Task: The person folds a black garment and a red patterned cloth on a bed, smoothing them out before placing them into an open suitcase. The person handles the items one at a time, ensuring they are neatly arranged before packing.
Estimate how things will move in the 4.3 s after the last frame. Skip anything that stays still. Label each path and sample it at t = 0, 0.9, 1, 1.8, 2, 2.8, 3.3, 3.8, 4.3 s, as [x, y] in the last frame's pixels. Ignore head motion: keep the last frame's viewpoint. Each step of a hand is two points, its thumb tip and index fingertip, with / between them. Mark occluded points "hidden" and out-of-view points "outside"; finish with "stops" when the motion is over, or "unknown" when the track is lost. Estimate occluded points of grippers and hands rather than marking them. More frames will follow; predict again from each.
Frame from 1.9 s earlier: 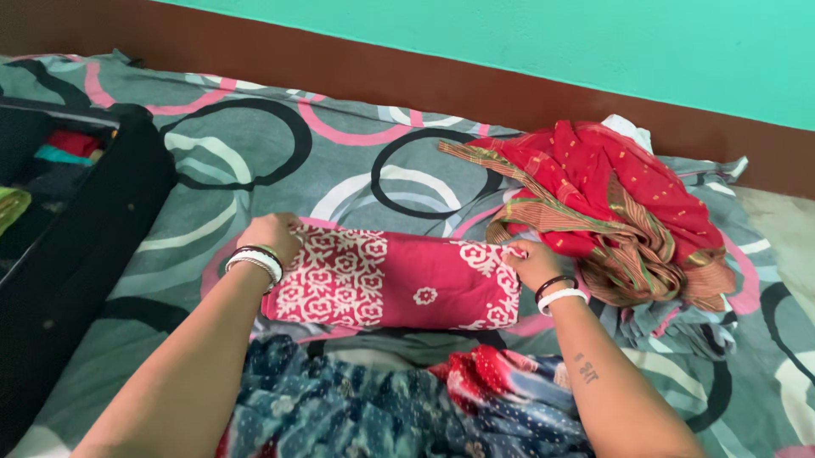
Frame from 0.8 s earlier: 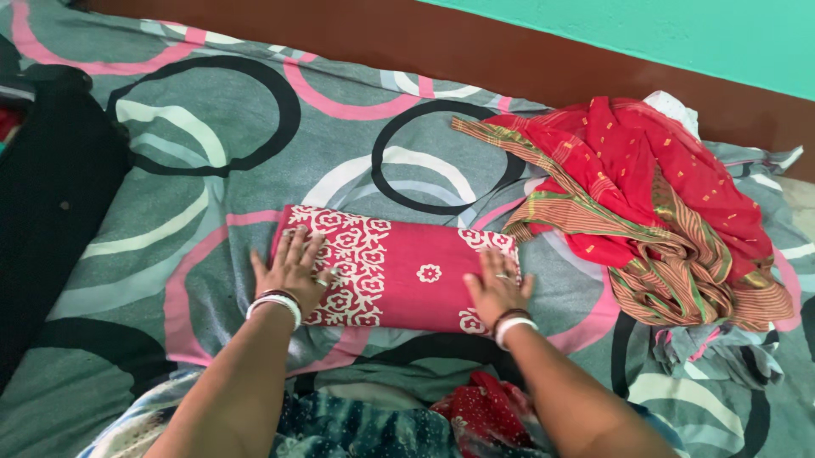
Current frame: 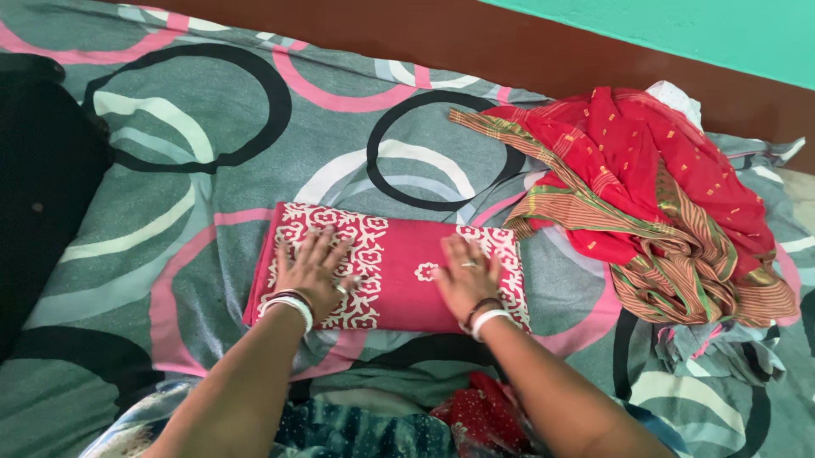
red cloth with white floral pattern: [390, 271] [388, 278] [389, 276] [442, 249] [633, 218] [451, 300] [449, 295] [440, 304] [438, 301]
left hand: [356, 276]/[347, 238] [351, 277]/[338, 235] [339, 270]/[321, 227] [340, 275]/[315, 246] [359, 269]/[353, 252] [367, 288]/[356, 259] [396, 325]/[384, 276] [376, 302]/[355, 264] [332, 290]/[327, 237]
right hand: [437, 272]/[449, 240] [451, 270]/[472, 239] [477, 267]/[506, 243] [567, 216]/[560, 208] [711, 126]/[689, 112] [397, 321]/[388, 306] [402, 316]/[403, 279] [549, 281]/[580, 273] [533, 273]/[557, 253]

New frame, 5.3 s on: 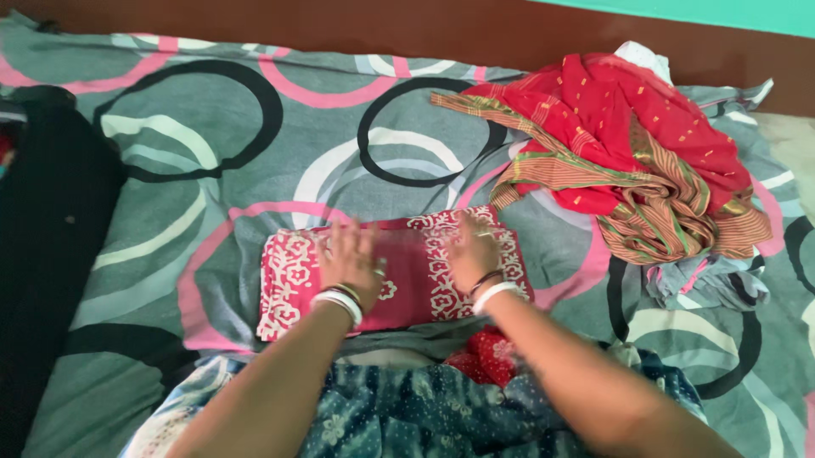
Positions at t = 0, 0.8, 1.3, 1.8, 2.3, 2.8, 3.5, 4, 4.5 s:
left hand: [381, 261]/[372, 222] [340, 254]/[310, 225] [338, 254]/[309, 223] [339, 255]/[308, 225] [338, 255]/[308, 226] [336, 253]/[308, 222] [339, 256]/[310, 225] [348, 279]/[309, 230] [330, 315]/[308, 231]
right hand: [448, 241]/[459, 217] [495, 229]/[516, 213] [400, 271]/[403, 235] [379, 282]/[379, 247] [489, 227]/[510, 212] [375, 283]/[376, 245] [350, 313]/[342, 269] [456, 234]/[475, 217] [447, 246]/[461, 222]

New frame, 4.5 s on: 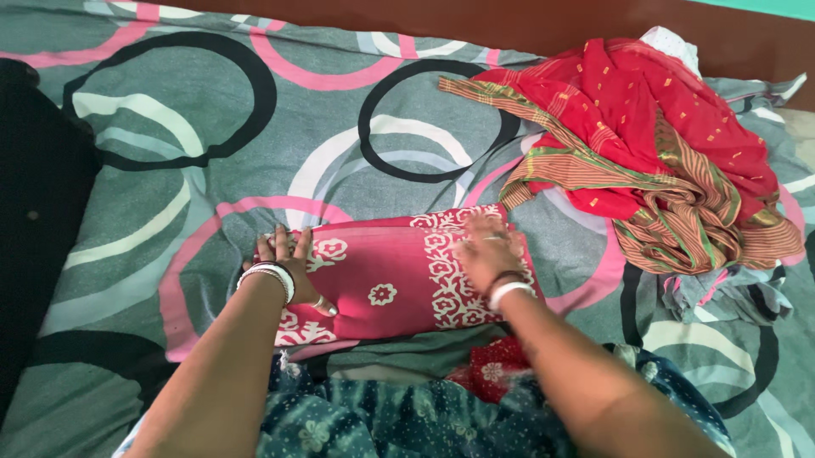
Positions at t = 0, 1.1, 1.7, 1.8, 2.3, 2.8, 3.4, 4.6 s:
right hand: [454, 245]/[467, 219] [441, 238]/[461, 209] [494, 234]/[516, 212] [491, 228]/[511, 216] [395, 276]/[396, 238] [391, 271]/[394, 237] [484, 229]/[508, 208] [343, 319]/[331, 276]

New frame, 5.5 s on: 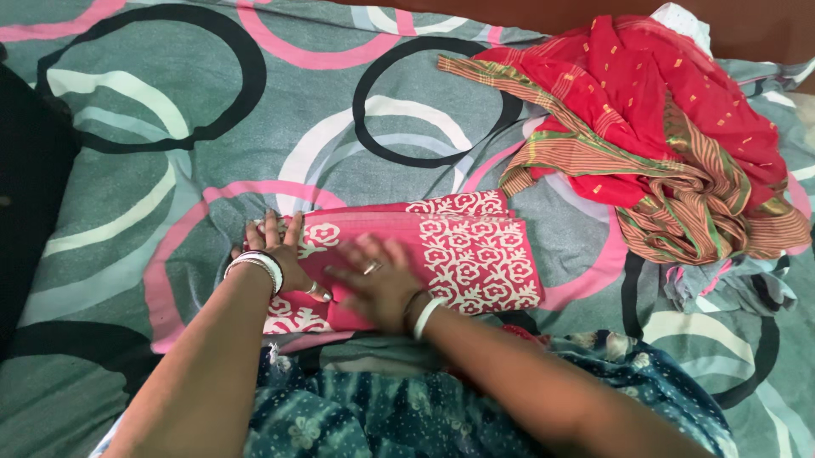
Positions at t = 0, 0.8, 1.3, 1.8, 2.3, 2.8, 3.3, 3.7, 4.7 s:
right hand: [349, 298]/[338, 258] [335, 306]/[322, 265] [471, 216]/[490, 194] [411, 248]/[417, 213] [347, 293]/[342, 248] [476, 218]/[498, 197] [352, 294]/[342, 252] [448, 220]/[469, 193] [378, 259]/[380, 223]

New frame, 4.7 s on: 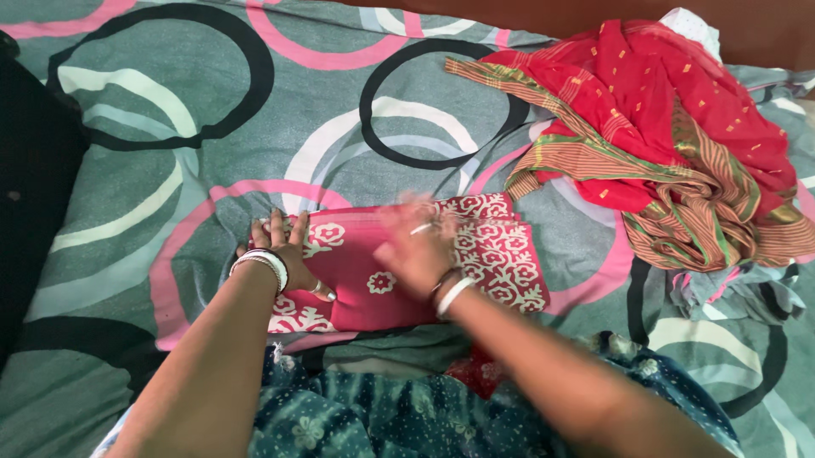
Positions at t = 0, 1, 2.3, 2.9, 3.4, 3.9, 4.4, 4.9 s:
red cloth with white floral pattern: [393, 265] [387, 272] [398, 272] [396, 257] [378, 254] [370, 262] [372, 262] [377, 261]
left hand: [329, 301]/[304, 213] [402, 254]/[372, 216] [310, 234]/[269, 205] [359, 253]/[309, 225] [401, 271]/[378, 244] [421, 304]/[404, 263] [411, 300]/[394, 246] [413, 281]/[396, 249]
right hand: [384, 256]/[388, 220] [492, 225]/[516, 209] [522, 229]/[536, 232] [485, 245]/[477, 229] [406, 277]/[420, 237] [403, 266]/[418, 222] [402, 293]/[413, 245] [455, 256]/[459, 241]

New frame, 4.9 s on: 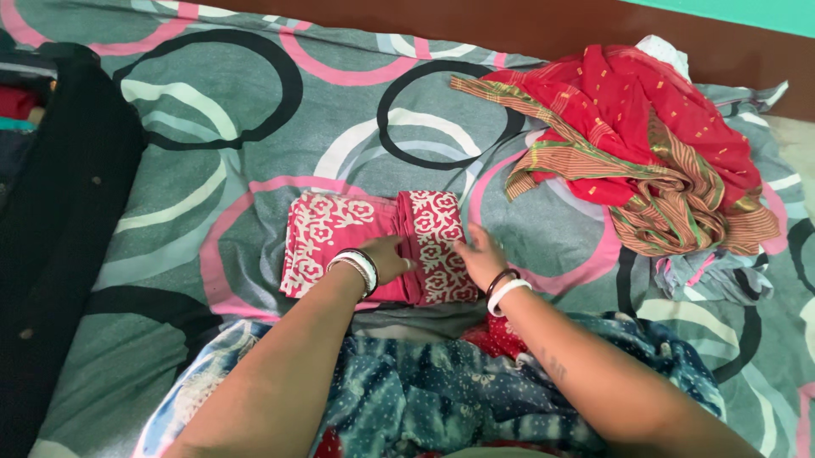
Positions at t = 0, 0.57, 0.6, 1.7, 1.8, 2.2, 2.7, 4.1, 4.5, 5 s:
red cloth with white floral pattern: [379, 248] [393, 251] [392, 250] [372, 248] [370, 249] [366, 246] [357, 245] [355, 206] [136, 153] outside
left hand: [412, 266]/[398, 238] [432, 236]/[428, 261] [433, 235]/[431, 261] [372, 235]/[351, 217] [370, 238]/[352, 219] [360, 239]/[345, 216] [331, 240]/[315, 222] [325, 192]/[294, 184] [94, 164]/[20, 162] outside
right hand: [452, 245]/[456, 232] [438, 252]/[443, 225] [438, 251]/[444, 225] [375, 290]/[385, 243] [373, 291]/[384, 245] [372, 285]/[378, 242] [361, 288]/[361, 248] [396, 213]/[394, 194] [208, 152]/[209, 111] outside

